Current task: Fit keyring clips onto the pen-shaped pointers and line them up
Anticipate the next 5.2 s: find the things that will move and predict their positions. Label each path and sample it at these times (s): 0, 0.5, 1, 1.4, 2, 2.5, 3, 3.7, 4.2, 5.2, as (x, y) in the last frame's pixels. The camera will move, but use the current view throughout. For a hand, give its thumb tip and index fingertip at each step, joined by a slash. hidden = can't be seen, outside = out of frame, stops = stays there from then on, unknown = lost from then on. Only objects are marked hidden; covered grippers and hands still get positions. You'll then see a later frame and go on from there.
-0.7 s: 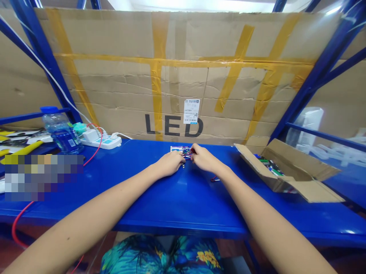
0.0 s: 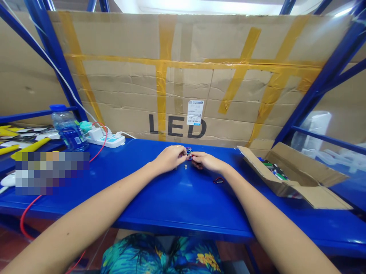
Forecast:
left hand: (187, 157)/(185, 158) (189, 156)/(190, 157) (189, 156)/(191, 157) (189, 159)/(192, 159) (184, 166)/(189, 170) (183, 166)/(182, 167) (190, 164)/(197, 163) (192, 158)/(194, 160) (191, 158)/(194, 160) (191, 161)/(192, 163)
right hand: (192, 160)/(190, 162) (189, 160)/(191, 162) (191, 158)/(191, 161) (192, 160)/(191, 161) (202, 165)/(196, 167) (200, 166)/(193, 168) (200, 165)/(193, 167) stops

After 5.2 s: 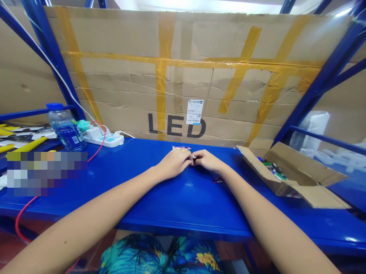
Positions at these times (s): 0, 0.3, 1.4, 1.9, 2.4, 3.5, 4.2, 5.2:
red pen-shaped pointer: (194, 158) (194, 159) (172, 142) (181, 153) (184, 153) stops
left hand: (191, 161)/(191, 163) (192, 158)/(193, 160) (177, 142)/(179, 141) (187, 153)/(188, 153) (185, 152)/(185, 157) (184, 154)/(186, 156) stops
right hand: (197, 164)/(192, 164) (194, 166)/(189, 167) (177, 170)/(178, 170) (190, 150)/(190, 151) (187, 153)/(190, 155) (188, 153)/(191, 155) stops

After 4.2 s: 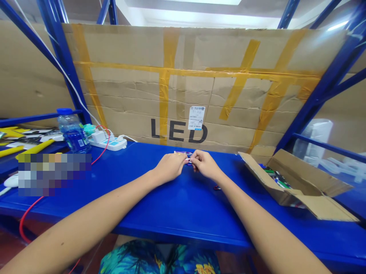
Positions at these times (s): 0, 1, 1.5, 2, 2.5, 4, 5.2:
red pen-shaped pointer: (186, 159) (186, 159) (180, 158) (179, 158) (183, 160) (181, 157) (186, 157)
keyring clip with red cap: (218, 189) (218, 189) (219, 188) (197, 179) (193, 180) (187, 159) (192, 159)
right hand: (190, 159)/(192, 161) (191, 157)/(193, 161) (213, 181)/(219, 184) (204, 185)/(198, 183) (195, 186)/(196, 179) (189, 157)/(189, 156) (196, 159)/(192, 160)

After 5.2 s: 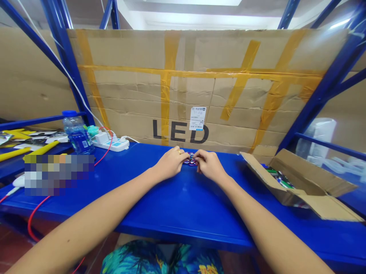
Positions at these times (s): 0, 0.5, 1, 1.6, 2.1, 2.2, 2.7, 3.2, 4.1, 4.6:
red pen-shaped pointer: (188, 158) (186, 150) (189, 155) (193, 156) (192, 156) (192, 156) (194, 155) (194, 155) (194, 156) (189, 158)
left hand: (184, 158)/(189, 159) (180, 150)/(182, 149) (185, 149)/(186, 150) (165, 136)/(181, 143) (167, 137)/(181, 145) (167, 137)/(181, 145) (167, 136)/(181, 144) (167, 136)/(182, 144) (167, 137)/(182, 145) (190, 161)/(188, 160)
right hand: (198, 159)/(194, 160) (200, 153)/(195, 152) (192, 157)/(192, 162) (198, 155)/(198, 160) (198, 156)/(197, 161) (198, 156)/(198, 161) (200, 154)/(199, 160) (199, 155)/(200, 160) (199, 155)/(200, 161) (193, 159)/(191, 163)

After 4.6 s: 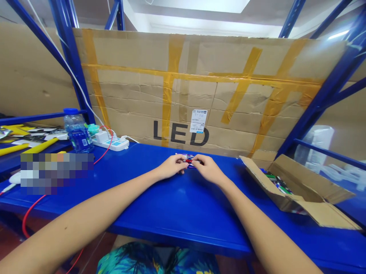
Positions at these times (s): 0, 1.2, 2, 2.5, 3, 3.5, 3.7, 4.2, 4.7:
red pen-shaped pointer: (189, 161) (194, 158) (187, 158) (185, 145) (184, 151) stops
left hand: (190, 163)/(188, 163) (171, 141)/(182, 151) (191, 159)/(189, 160) (182, 144)/(183, 146) (181, 150)/(180, 152) (181, 151)/(181, 153) (181, 150)/(182, 152) (176, 145)/(178, 150) (168, 150)/(168, 149)
right hand: (194, 161)/(191, 165) (198, 158)/(201, 164) (191, 157)/(190, 163) (194, 146)/(188, 146) (192, 151)/(187, 152) (193, 152)/(185, 152) (192, 152)/(185, 152) (196, 151)/(189, 148) (204, 157)/(200, 155)

